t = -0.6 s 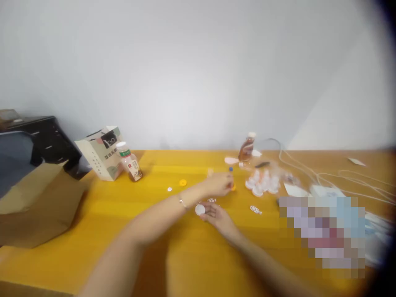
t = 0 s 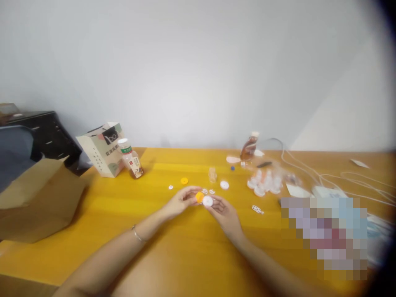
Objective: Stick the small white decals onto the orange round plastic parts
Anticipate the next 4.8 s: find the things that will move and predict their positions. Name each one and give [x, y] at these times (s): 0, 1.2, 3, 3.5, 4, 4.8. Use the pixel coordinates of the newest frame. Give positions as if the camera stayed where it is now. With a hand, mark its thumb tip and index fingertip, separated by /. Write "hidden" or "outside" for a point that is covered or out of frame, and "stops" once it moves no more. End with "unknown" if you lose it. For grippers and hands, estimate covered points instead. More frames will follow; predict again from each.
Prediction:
orange round plastic part: [199, 197] [204, 207] [198, 221] [200, 225] stops
white round plastic base: [208, 201] [208, 207] [200, 225] hidden hidden hidden
white printed figure decal: [257, 210] [257, 210] [257, 210] [257, 209] [257, 209] [215, 201]
left hand: [199, 199]/[202, 190] [202, 210]/[209, 201] [199, 225]/[205, 219] [200, 213]/[205, 204] [198, 207]/[202, 205] [197, 202]/[196, 202]
right hand: [207, 207]/[209, 197] [205, 212]/[206, 204] [215, 202]/[217, 201] [226, 192]/[227, 195] [256, 207]/[256, 204] [216, 198]/[216, 200]

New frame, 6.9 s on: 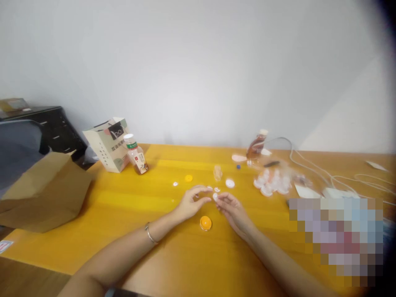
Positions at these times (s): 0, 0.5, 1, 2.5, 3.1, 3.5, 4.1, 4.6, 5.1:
white printed figure decal: [215, 196] [224, 192] [214, 196] [210, 198] [209, 200] [209, 199] [206, 217] stops
left hand: [209, 197]/[213, 192] [209, 206]/[219, 199] [209, 207]/[214, 208] [209, 196]/[211, 194] [209, 197]/[209, 197] [208, 198]/[209, 197] [208, 220]/[209, 217] [208, 224]/[207, 224] [207, 221]/[204, 218]
right hand: [219, 200]/[221, 199] [225, 194]/[230, 191] [216, 199]/[217, 192] [214, 202]/[214, 198] [213, 202]/[214, 200] [213, 202]/[213, 199] [207, 229]/[211, 222] stops

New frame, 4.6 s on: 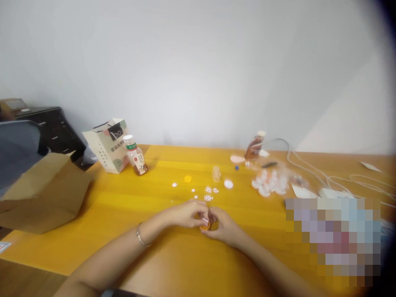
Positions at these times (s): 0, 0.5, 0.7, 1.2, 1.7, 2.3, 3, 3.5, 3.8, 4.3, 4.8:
orange round plastic part: [205, 224] [203, 223] [207, 215] [210, 212] [212, 209] [212, 209] [213, 208] [212, 211] [213, 210] stops
white printed figure decal: [205, 220] [203, 218] [207, 210] [210, 208] [212, 204] stops
clear plastic dome cover: [216, 175] [216, 175] [216, 175] [216, 175] [209, 177] [203, 195] [209, 199] [211, 201] [212, 199] [212, 198] [209, 199]
left hand: [206, 225]/[206, 224] [206, 221]/[203, 219] [210, 213]/[208, 210] [219, 180]/[221, 178] [213, 178]/[213, 171] [204, 194]/[206, 188] [210, 201]/[212, 194] [209, 199]/[216, 197] [211, 201]/[216, 198] [212, 203]/[219, 189] [209, 202]/[215, 199]
right hand: [205, 229]/[206, 221] [205, 227]/[207, 222] [207, 219]/[206, 212] [214, 220]/[211, 209] [215, 215]/[210, 205] [212, 213]/[209, 206] [212, 212]/[207, 204] [212, 213]/[210, 215] [213, 212]/[209, 210] [214, 210]/[210, 209] [213, 211]/[208, 198]

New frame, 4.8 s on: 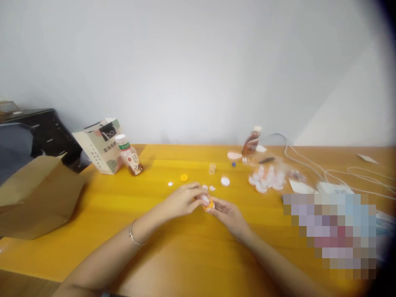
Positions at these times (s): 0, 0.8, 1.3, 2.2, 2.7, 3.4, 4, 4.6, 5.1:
orange round plastic part: [209, 205] [208, 211] [211, 206] [213, 202] [213, 205] [214, 199] [219, 205] stops
white round plastic base: hidden [208, 216] hidden hidden [215, 209] [218, 209] [221, 209] [219, 210] hidden
white printed figure decal: [206, 200] [206, 203] [206, 201] [209, 194] [210, 197] [209, 193] [214, 198] stops
clear plastic dome cover: [204, 198] [204, 200] [204, 199] [208, 193] [209, 196] [208, 192] [212, 197] stops
left hand: [205, 201]/[211, 197] [204, 202]/[209, 199] [206, 203]/[206, 198] [212, 206]/[212, 195] [214, 206]/[217, 200] [216, 202]/[215, 193] [219, 206]/[219, 206] [218, 207]/[218, 201] [221, 210]/[221, 203]
right hand: [208, 210]/[203, 197] [211, 209]/[203, 205] [209, 210]/[205, 197] [215, 202]/[209, 197] [218, 201]/[212, 199] [222, 199]/[210, 199] [223, 202]/[211, 193] [220, 201]/[213, 201] [222, 203]/[211, 197]

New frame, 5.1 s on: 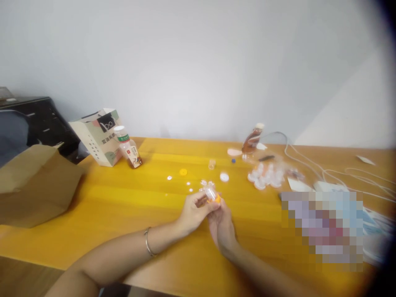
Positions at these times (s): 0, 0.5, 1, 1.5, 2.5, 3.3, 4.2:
orange round plastic part: [215, 200] [216, 201] [210, 193] [209, 199] hidden [208, 202] [213, 198]
clear plastic dome cover: [210, 191] [210, 194] [205, 190] [203, 196] [208, 197] [202, 193] [210, 188]
left hand: [219, 204]/[220, 198] [218, 204]/[221, 197] [213, 198]/[213, 184] [207, 206]/[209, 195] [213, 202]/[209, 197] [208, 195]/[212, 191] [210, 198]/[218, 181]
right hand: [221, 198]/[210, 191] [220, 197]/[210, 189] [218, 191]/[210, 189] [212, 194]/[207, 194] unknown

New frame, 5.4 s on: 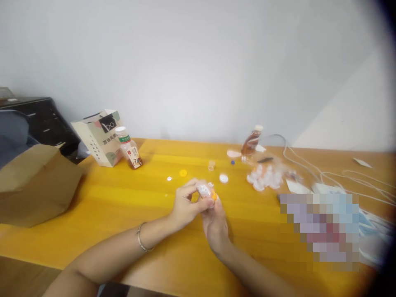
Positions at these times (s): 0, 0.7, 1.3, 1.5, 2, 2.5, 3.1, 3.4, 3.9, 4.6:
orange round plastic part: [212, 197] [212, 195] [213, 209] [209, 215] [207, 211] [210, 199] [203, 199] [199, 201] [194, 205] [195, 205]
white round plastic base: hidden [213, 199] [217, 208] [214, 214] [212, 209] [211, 205] [203, 206] [200, 207] [198, 206] hidden
white printed figure decal: [205, 191] [208, 187] [204, 209] [200, 215] [198, 210] [206, 193] [201, 193] [196, 196] [190, 202] [190, 201]
clear plastic dome cover: [204, 190] [206, 185] [201, 208] [197, 214] [196, 210] [188, 181] [187, 215] [186, 213] hidden hidden
left hand: [213, 200]/[210, 199] [211, 195]/[210, 193] [216, 220]/[200, 208] [213, 230]/[193, 213] [211, 221]/[191, 211] [196, 187]/[194, 189] [190, 217]/[191, 212] [190, 227]/[190, 202] [195, 213]/[199, 198] [195, 214]/[200, 198]
right hand: [216, 198]/[201, 190] [216, 191]/[206, 196] [218, 206]/[199, 208] [216, 209]/[198, 213] [212, 202]/[197, 207] [216, 194]/[208, 202] [207, 202]/[200, 199] [199, 207]/[198, 194] [198, 207]/[190, 197] [200, 206]/[192, 205]

